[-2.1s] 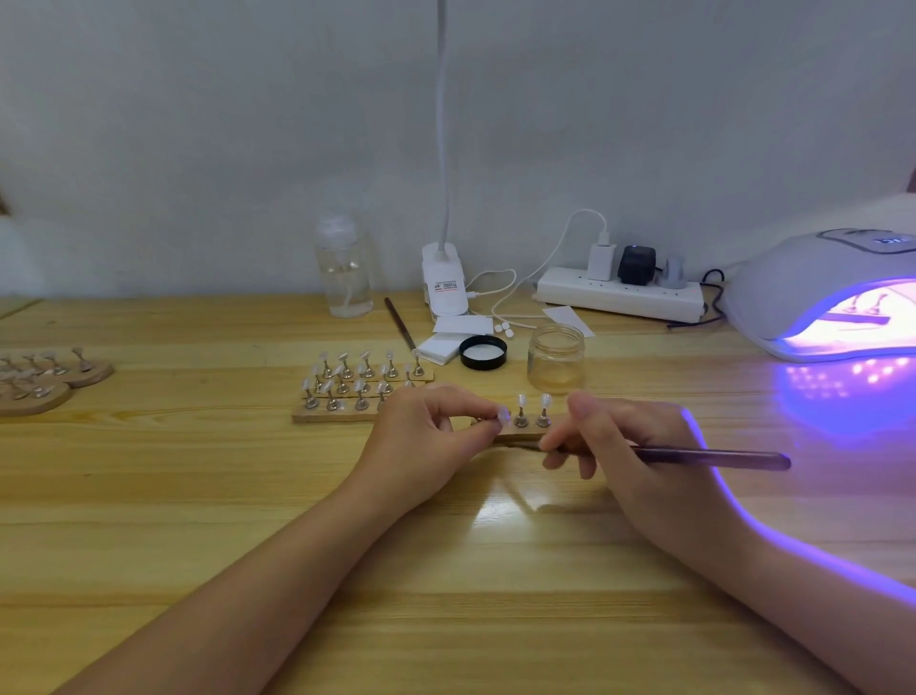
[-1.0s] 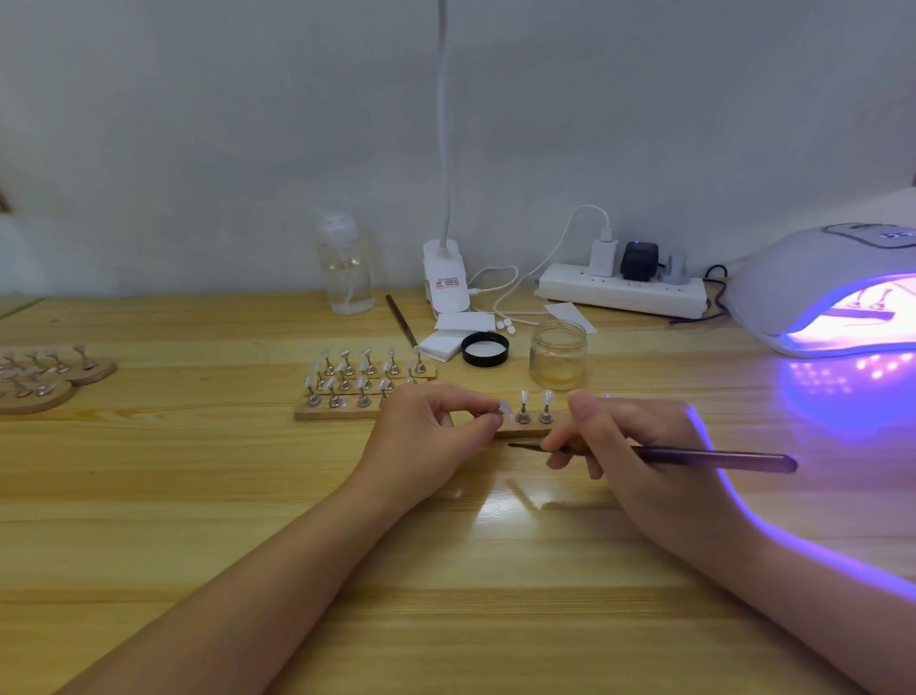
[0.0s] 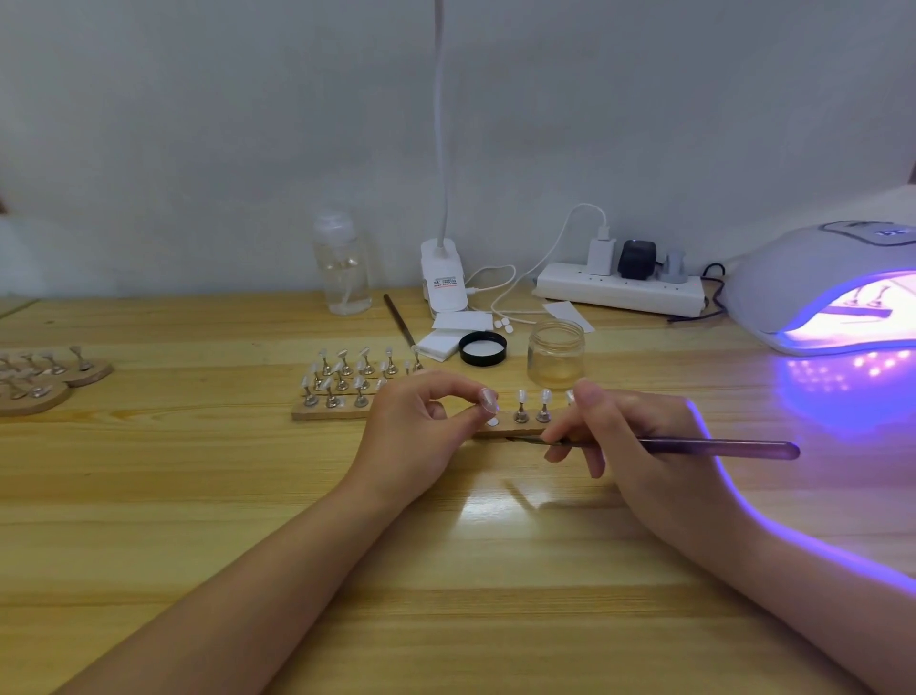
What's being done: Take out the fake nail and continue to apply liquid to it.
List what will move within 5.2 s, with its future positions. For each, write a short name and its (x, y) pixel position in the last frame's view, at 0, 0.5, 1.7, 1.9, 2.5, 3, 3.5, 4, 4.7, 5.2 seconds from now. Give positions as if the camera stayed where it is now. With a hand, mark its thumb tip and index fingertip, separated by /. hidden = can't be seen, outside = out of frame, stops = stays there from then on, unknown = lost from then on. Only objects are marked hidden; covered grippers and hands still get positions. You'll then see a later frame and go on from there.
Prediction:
brown-handled nail brush: (654, 446) (652, 443) (693, 402) (722, 323) (604, 268) (596, 280) (676, 267) (687, 385) (650, 438) (680, 441)
fake nail on metal stand: (521, 401) (521, 401) (521, 401) (521, 401) (523, 400) (524, 405) (522, 386) (522, 377) stops
left hand: (499, 404)/(501, 403) (506, 414)/(501, 375) (539, 418)/(534, 378) (539, 413)/(534, 393) (536, 414)/(530, 407) (533, 409)/(532, 415) (529, 394)/(536, 393) (527, 383)/(534, 370) (517, 380)/(527, 366) (519, 380)/(527, 365)
right hand: (582, 382)/(543, 435) (582, 379)/(543, 431) (608, 341)/(597, 351) (633, 264)/(621, 312) (542, 274)/(587, 298) (544, 274)/(585, 304) (625, 247)/(640, 285) (616, 296)/(579, 340) (578, 359)/(548, 391) (605, 356)/(565, 410)

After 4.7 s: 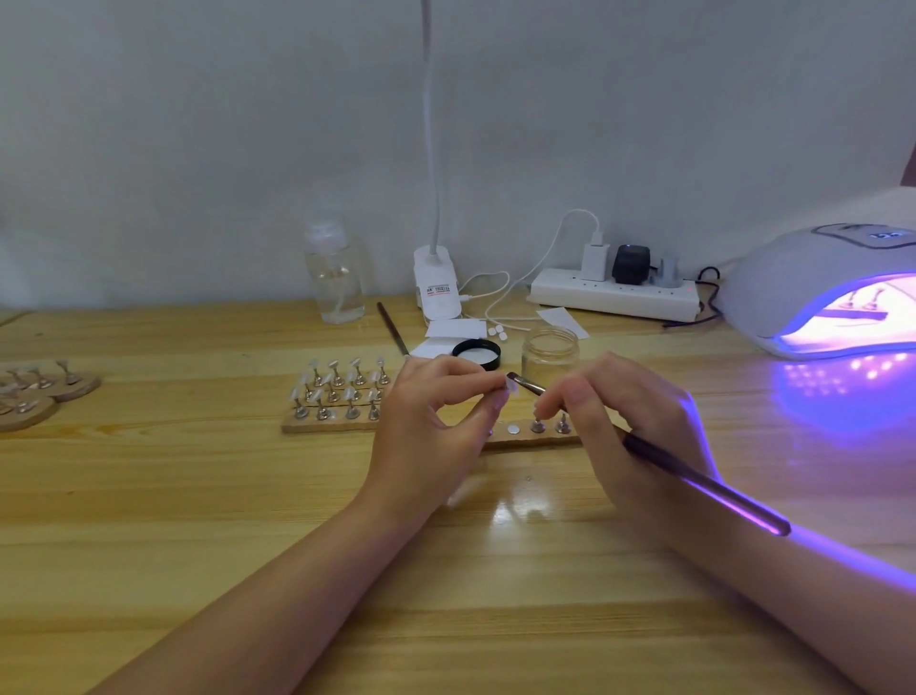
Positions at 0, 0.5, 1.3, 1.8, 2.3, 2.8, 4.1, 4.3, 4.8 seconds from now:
brown-handled nail brush: (644, 450) (675, 453) (643, 446) (648, 448) (680, 453) (638, 450) (651, 454) (640, 453) (654, 454)
right hand: (569, 369)/(541, 401) (597, 367)/(557, 421) (574, 368)/(536, 406) (580, 365)/(541, 403) (603, 368)/(560, 416) (559, 372)/(527, 402) (578, 367)/(539, 403) (567, 374)/(528, 415) (580, 375)/(538, 426)

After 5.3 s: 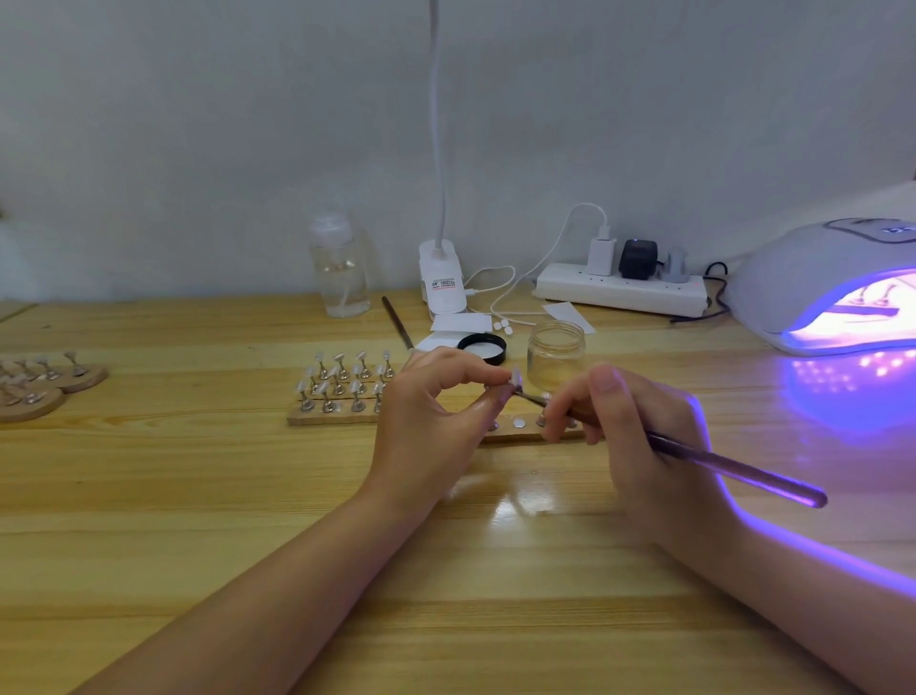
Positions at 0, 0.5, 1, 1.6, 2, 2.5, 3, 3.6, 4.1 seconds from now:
left hand: (516, 387)/(519, 375) (517, 384)/(517, 375) (516, 383)/(517, 378) (519, 380)/(518, 378) (517, 380)/(520, 345) (520, 384)/(524, 362) stops
right hand: (596, 364)/(545, 419) (595, 366)/(541, 420) (589, 367)/(543, 419) (596, 368)/(547, 430) (606, 356)/(555, 397) (594, 363)/(544, 410) (590, 362)/(538, 405) (605, 362)/(551, 423) (605, 364)/(555, 423)

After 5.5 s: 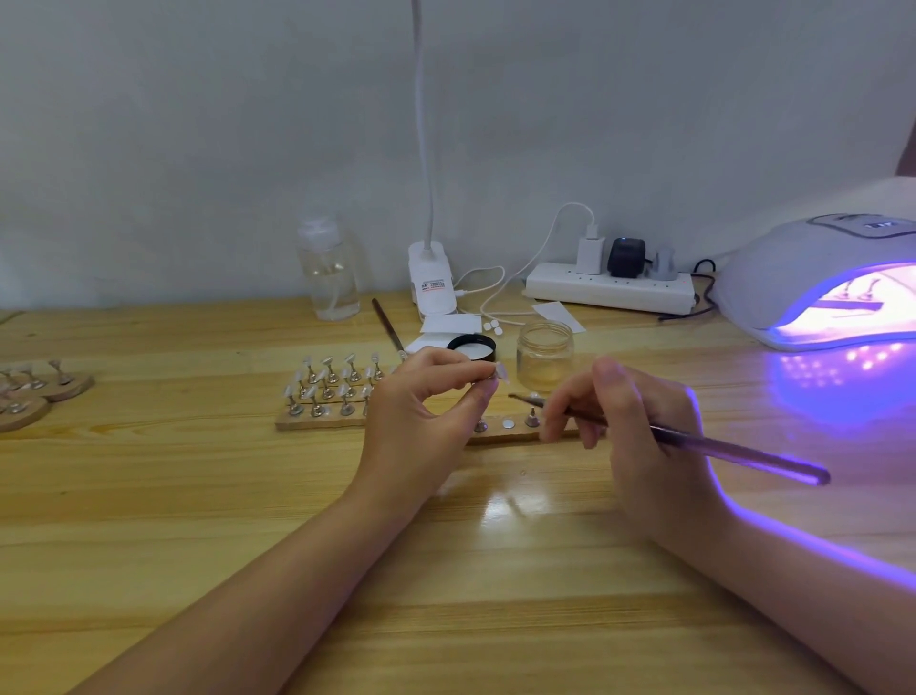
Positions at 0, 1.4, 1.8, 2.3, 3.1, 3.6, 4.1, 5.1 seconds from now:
brown-handled nail brush: (667, 436) (649, 437) (670, 421) (671, 407) (612, 409) (590, 433) (592, 437) (621, 267)
fake nail on metal stand: (499, 371) (503, 375) (498, 378) (508, 402) stops
fake nail on metal stand: (532, 413) (532, 413) (532, 413) (532, 413) (532, 413) (530, 403) (539, 391) (506, 357)
left hand: (495, 383)/(504, 361) (502, 385)/(510, 361) (509, 382)/(512, 375) (519, 404)/(520, 403) (529, 416)/(510, 354) (527, 418)/(511, 360) (529, 413)/(528, 370) (513, 379)/(518, 371)
right hand: (595, 359)/(544, 418) (584, 358)/(533, 406) (611, 344)/(554, 398) (623, 334)/(560, 378) (527, 389)/(534, 373) (523, 410)/(528, 386) (519, 402)/(525, 374) (556, 254)/(588, 291)

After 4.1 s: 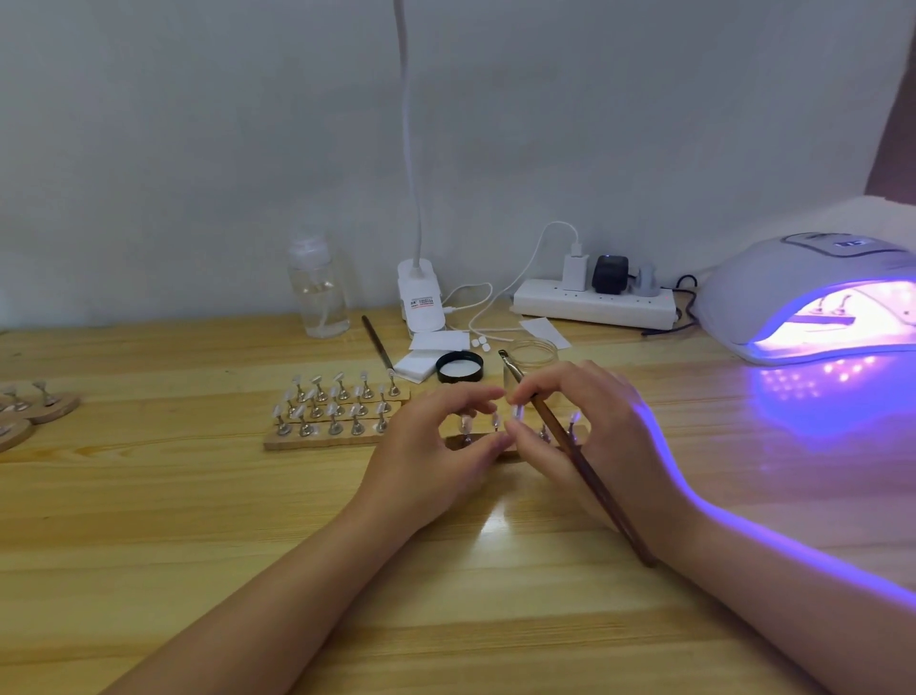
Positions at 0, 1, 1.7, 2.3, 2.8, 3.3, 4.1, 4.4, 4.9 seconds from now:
brown-handled nail brush: (575, 454) (602, 287) (609, 284) (650, 289) (628, 424) (617, 437) (633, 436) stops
fake nail on metal stand: (518, 414) (487, 388) (478, 384) (476, 385) (476, 393) stops
left hand: (515, 431)/(513, 389) (497, 398)/(502, 390) (488, 392)/(494, 383) (486, 393)/(492, 384) (484, 393)/(493, 383) (482, 396)/(489, 376) (490, 394)/(499, 379) (483, 394)/(479, 360) (486, 395)/(481, 360)
right hand: (504, 420)/(510, 393) (540, 274)/(571, 310) (558, 268)/(584, 302) (606, 237)/(589, 283) (572, 347)/(518, 387) (566, 361)/(509, 396) (573, 359)/(515, 397) (573, 362)/(513, 417) (583, 357)/(520, 403)

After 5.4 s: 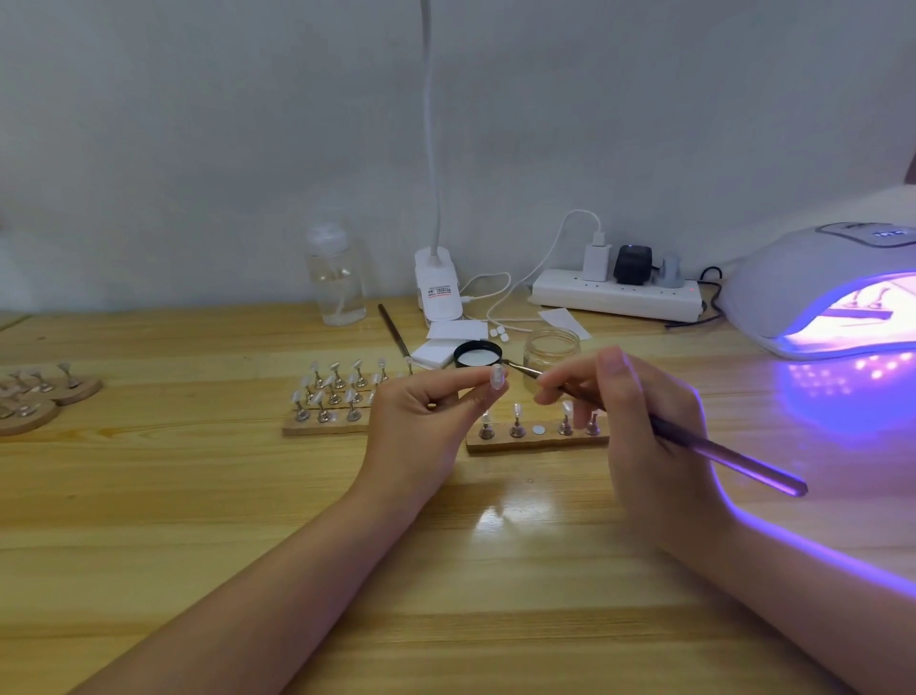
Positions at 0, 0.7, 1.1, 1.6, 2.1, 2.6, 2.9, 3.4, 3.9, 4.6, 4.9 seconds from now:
brown-handled nail brush: (653, 424) (656, 419) (639, 432) (643, 430) (669, 423) (676, 419) (662, 420) (671, 417) (643, 413) (642, 419) (652, 423)
left hand: (509, 382)/(511, 355) (497, 374)/(501, 369) (505, 389)/(516, 374) stops
right hand: (604, 345)/(539, 384) (606, 345)/(550, 373) (579, 358)/(532, 390) (592, 353)/(535, 395) (610, 347)/(547, 404) (622, 340)/(553, 396) (605, 343)/(542, 397) (616, 338)/(548, 394) (596, 340)/(536, 383) (596, 345)/(535, 384) (595, 351)/(539, 388)

